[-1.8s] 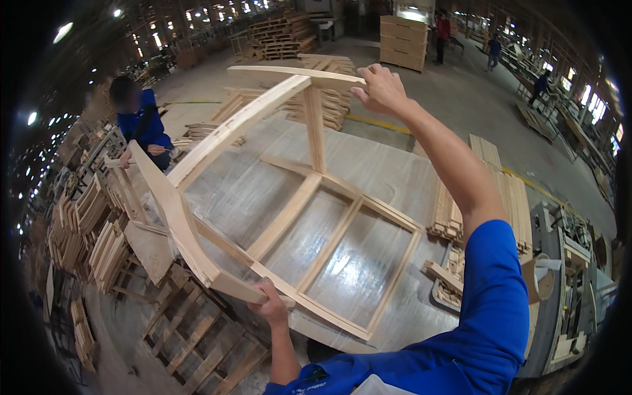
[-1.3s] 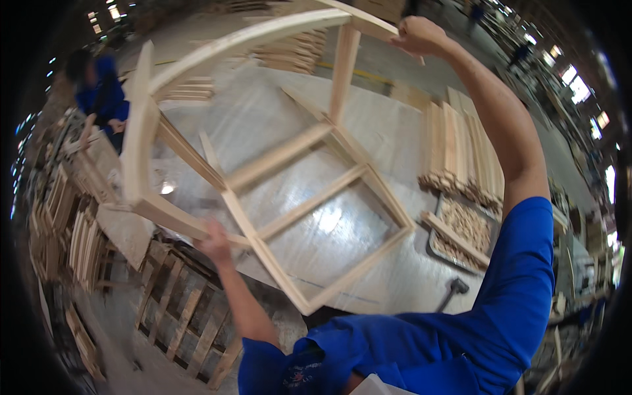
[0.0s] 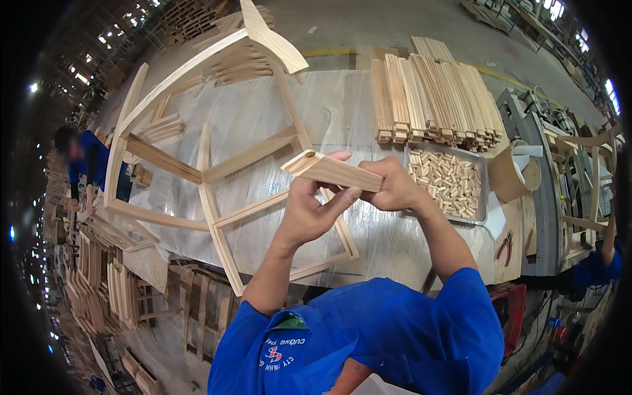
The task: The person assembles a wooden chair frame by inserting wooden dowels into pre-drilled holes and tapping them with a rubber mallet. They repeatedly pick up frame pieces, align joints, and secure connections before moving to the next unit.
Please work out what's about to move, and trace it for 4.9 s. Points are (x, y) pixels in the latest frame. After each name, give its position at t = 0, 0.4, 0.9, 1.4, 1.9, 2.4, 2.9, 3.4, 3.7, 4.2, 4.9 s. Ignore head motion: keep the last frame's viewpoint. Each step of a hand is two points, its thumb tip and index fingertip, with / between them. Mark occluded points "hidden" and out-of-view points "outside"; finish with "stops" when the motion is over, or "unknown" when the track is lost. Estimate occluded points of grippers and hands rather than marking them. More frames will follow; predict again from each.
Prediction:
wooden chair frame: (232, 166) (232, 166) (232, 166) (228, 140) (222, 133) (246, 160) (237, 170) (239, 159) (263, 150) (262, 180) (244, 168)
curved wooden armrest piece: (341, 174) (355, 147) (323, 100) (306, 93) (303, 87) (314, 109) (297, 120) (302, 116) (313, 119) (304, 125) (294, 131)
black rubber mallet: (430, 279) (430, 279) (430, 279) (430, 279) (430, 279) (430, 279) (430, 279) (430, 279) (430, 279) (442, 266) (378, 202)
left hand: (357, 199)/(346, 160) (353, 174)/(331, 136) (301, 120)/(293, 50) (293, 72)/(306, 48) (300, 67)/(302, 49) (284, 83)/(278, 57) (314, 173)/(316, 177) (317, 165)/(316, 170) (306, 129)/(311, 115) (321, 110)/(317, 116) (315, 123)/(308, 135)
right hand: (359, 194)/(359, 187) (323, 153)/(330, 145) (315, 112)/(323, 114) (305, 112)/(308, 108) (304, 106)/(305, 99) (305, 143)/(311, 132) (313, 164)/(312, 157) (318, 163)/(315, 149) (426, 209)/(434, 204) (449, 247)/(446, 248) (381, 180)/(372, 185)

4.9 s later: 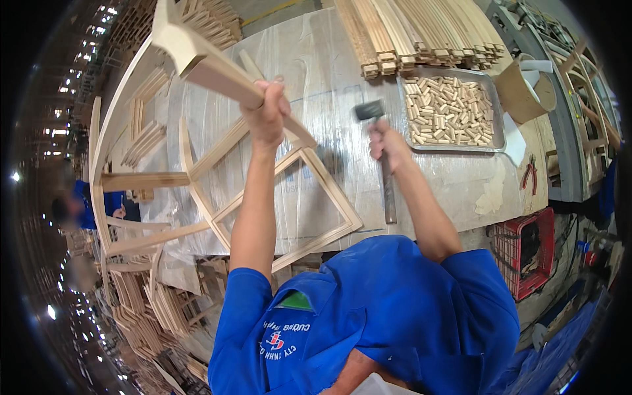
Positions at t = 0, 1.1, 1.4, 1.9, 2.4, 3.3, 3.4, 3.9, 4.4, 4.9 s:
wooden chair frame: (212, 163) (182, 178) (189, 160) (188, 165) (180, 169) (244, 205) (265, 159) outside outside outside
curved wooden armrest piece: (257, 99) (248, 79) (267, 72) (265, 81) (259, 92) (292, 133) (332, 55) hidden hidden outside
black rubber mallet: (381, 150) (237, 119) (296, 145) (401, 173) (446, 192) stops
left hand: (278, 82)/(274, 97) (281, 78)/(282, 85) (294, 71)/(292, 76) (290, 92)/(284, 90) (128, 94)/(108, 87) (64, 210)/(55, 200) unknown
right hand: (380, 121)/(371, 129) (265, 126)/(272, 120) (279, 124)/(287, 113) (400, 184)/(409, 185) (390, 207)/(393, 209) (328, 243)/(320, 244) (353, 251)/(344, 249) (450, 376)/(448, 372) outside outside

